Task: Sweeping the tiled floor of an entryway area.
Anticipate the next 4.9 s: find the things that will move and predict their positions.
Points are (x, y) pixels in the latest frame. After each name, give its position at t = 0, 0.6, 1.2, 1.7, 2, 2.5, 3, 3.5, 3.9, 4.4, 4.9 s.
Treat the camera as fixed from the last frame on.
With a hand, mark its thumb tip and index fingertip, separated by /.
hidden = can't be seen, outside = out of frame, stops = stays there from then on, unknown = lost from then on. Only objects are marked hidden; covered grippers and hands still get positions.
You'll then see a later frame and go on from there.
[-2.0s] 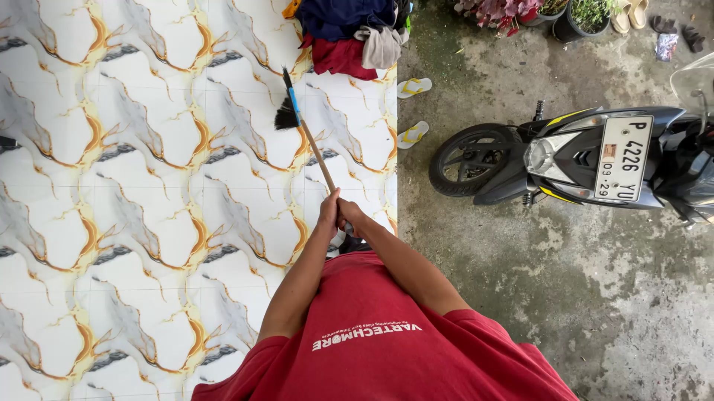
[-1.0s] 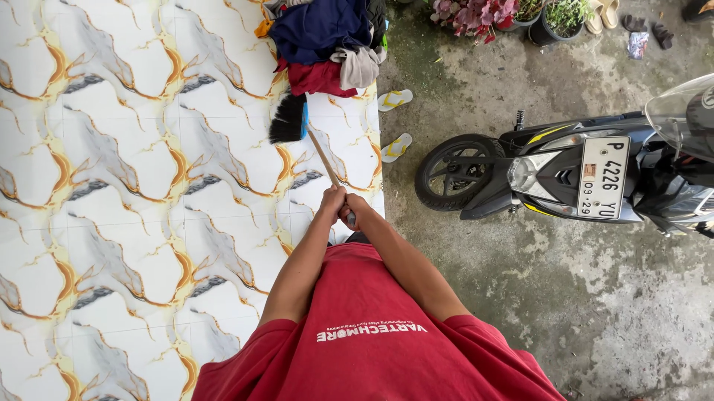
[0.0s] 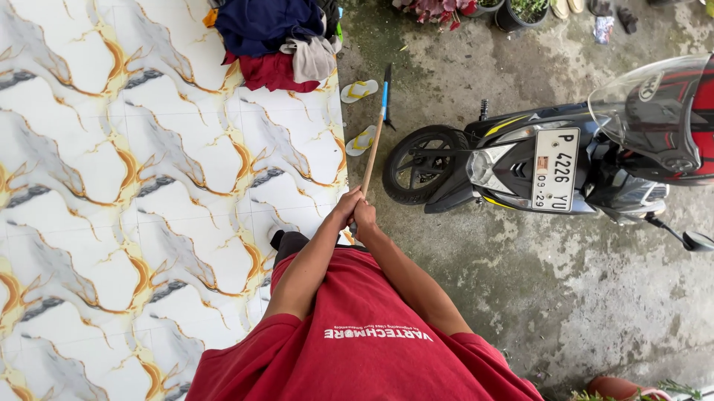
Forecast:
broom with wooden handle, blue head and black bristles: (376, 139) (339, 139) (276, 156) (265, 153) (265, 149) (259, 134) (255, 105) (251, 79) (249, 52) outside (213, 10)
left hand: (363, 197)/(365, 185) (341, 199)/(338, 186) (294, 214)/(304, 220) (296, 211)/(299, 209) (294, 205)/(299, 204) (289, 188)/(295, 189) (287, 164)/(281, 156) (278, 136)/(278, 136) (271, 109)/(276, 108) (267, 91)/(277, 94) (238, 88)/(254, 91)
right hand: (361, 197)/(352, 206) (338, 201)/(332, 211) (296, 219)/(295, 236) (291, 216)/(292, 227) (293, 208)/(293, 219) (288, 189)/(286, 200) (283, 169)/(280, 176) (277, 140)/(273, 149) (271, 112)/(267, 123) (263, 93)/(265, 107) (236, 106)/(239, 113)

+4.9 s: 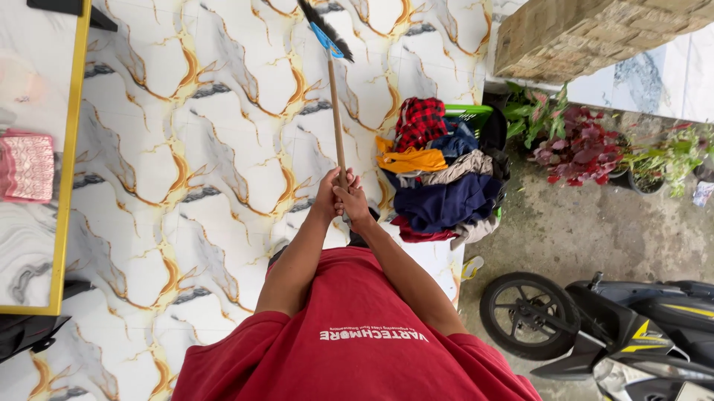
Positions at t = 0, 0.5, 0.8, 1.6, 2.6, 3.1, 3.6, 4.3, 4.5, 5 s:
broom with wooden handle, blue head and black bristles: (335, 98) (298, 122) (295, 133) (266, 177) (253, 233) (240, 271) (217, 289) (227, 308) (227, 293) (219, 268)
left hand: (338, 166)/(349, 169) (319, 183)/(323, 200) (309, 190)/(321, 194) (282, 235)/(292, 237) (270, 285)/(270, 292) (248, 328)/(252, 333) (225, 349)/(233, 351) (232, 358)/(238, 370) (236, 346)/(241, 356) (231, 309)/(227, 320)
right hand: (335, 186)/(337, 194) (312, 202)/(321, 211) (307, 204)/(311, 217) (281, 244)/(286, 256) (263, 288)/(265, 302) (246, 329)/(247, 343) (225, 354)/(224, 365) (231, 367)/(228, 375) (235, 347)/(234, 357) (231, 308)/(230, 317)

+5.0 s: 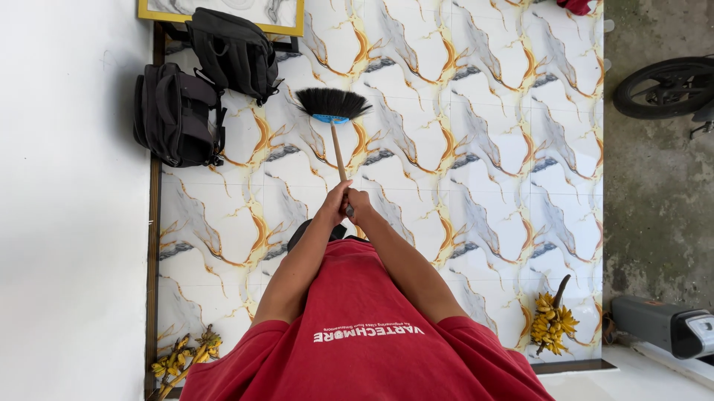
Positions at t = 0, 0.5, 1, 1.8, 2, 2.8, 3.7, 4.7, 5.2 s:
broom with wooden handle, blue head and black bristles: (336, 141) (336, 123) (342, 102) (350, 71) (347, 84) (348, 32) (354, 9) (346, 38) outside
left hand: (351, 179)/(346, 192) (355, 167)/(352, 172) (360, 145)/(357, 150) (362, 108)/(365, 120) (368, 118)/(365, 129) (364, 85)/(368, 98) (368, 70)/(355, 79) (367, 87)/(362, 96) (360, 46)/(366, 51)
right hand: (344, 188)/(345, 195) (349, 173)/(347, 178) (353, 154)/(350, 159) (359, 116)/(358, 126) (360, 128)/(360, 132) (361, 103)/(357, 112) (361, 79)/(356, 91) (357, 99)/(354, 103) (357, 56)/(355, 62)

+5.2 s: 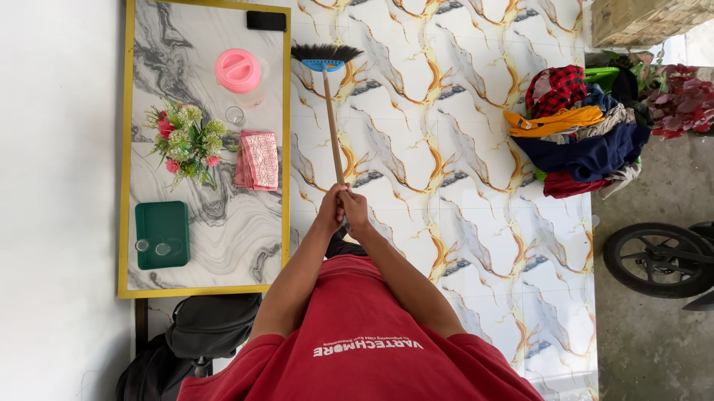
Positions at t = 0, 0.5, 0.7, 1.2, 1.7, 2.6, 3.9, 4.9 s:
broom with wooden handle, blue head and black bristles: (330, 111) (331, 138) (330, 145) (333, 108) (339, 86) (339, 74) (325, 89) (307, 39)
left hand: (343, 185)/(349, 187) (344, 162)/(347, 179) (350, 170)/(349, 188) (355, 174)/(353, 173) (344, 127)/(352, 142) (344, 127)/(348, 137) (356, 130)/(359, 137) (343, 106)/(346, 113)
right hand: (341, 191)/(338, 199) (345, 176)/(347, 179) (346, 185)/(345, 188) (345, 179)/(342, 181) (343, 143)/(343, 145) (349, 132)/(344, 136) (354, 131)/(357, 135) (339, 110)/(344, 115)

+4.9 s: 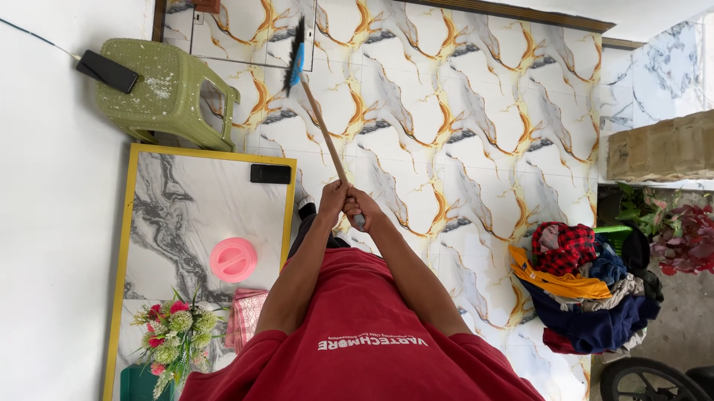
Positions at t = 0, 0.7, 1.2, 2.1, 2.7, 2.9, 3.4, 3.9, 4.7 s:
broom with wooden handle, blue head and black bristles: (319, 117) (287, 120) (393, 138) (297, 111) (397, 113) (375, 91) (303, 83) (273, 79) (310, 95)
left hand: (350, 183)/(352, 190) (332, 170)/(326, 175) (369, 191)/(371, 198) (328, 164)/(328, 162) (369, 170)/(375, 171) (363, 158)/(368, 153) (329, 141)/(321, 135) (313, 125)/(300, 124) (340, 137)/(336, 143)
right hand: (345, 187)/(350, 193) (326, 182)/(323, 187) (361, 196)/(355, 198) (326, 174)/(326, 182) (362, 176)/(356, 180) (359, 165)/(351, 172) (326, 153)/(321, 160) (311, 136)/(311, 145) (335, 148)/(336, 153)

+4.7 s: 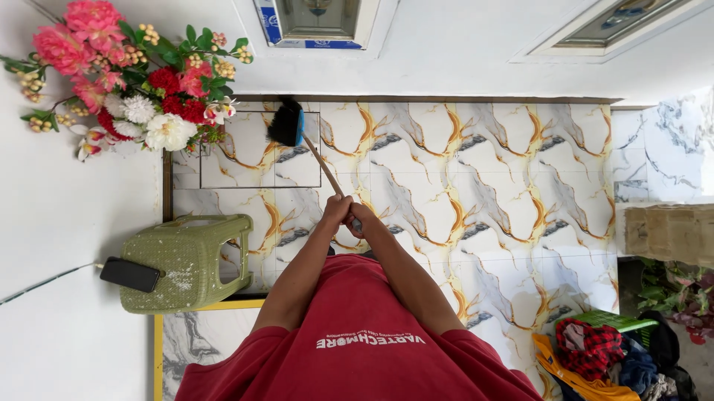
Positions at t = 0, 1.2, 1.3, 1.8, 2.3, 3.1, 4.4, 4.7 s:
broom with wooden handle, blue head and black bristles: (317, 156) (399, 149) (387, 148) (338, 152) (297, 152) (286, 146) (418, 151) (381, 157)
left hand: (352, 197)/(348, 203) (382, 197)/(384, 206) (375, 198)/(377, 208) (342, 191)/(348, 205) (318, 186)/(325, 200) (338, 178)/(319, 180) (386, 192)/(391, 205) (380, 201)/(381, 214)
right hand: (346, 203)/(348, 209) (372, 211)/(367, 212) (365, 213)/(360, 216) (338, 211)/(337, 217) (318, 202)/(320, 212) (326, 183)/(328, 190) (382, 205)/(375, 208) (376, 210)/(374, 219)

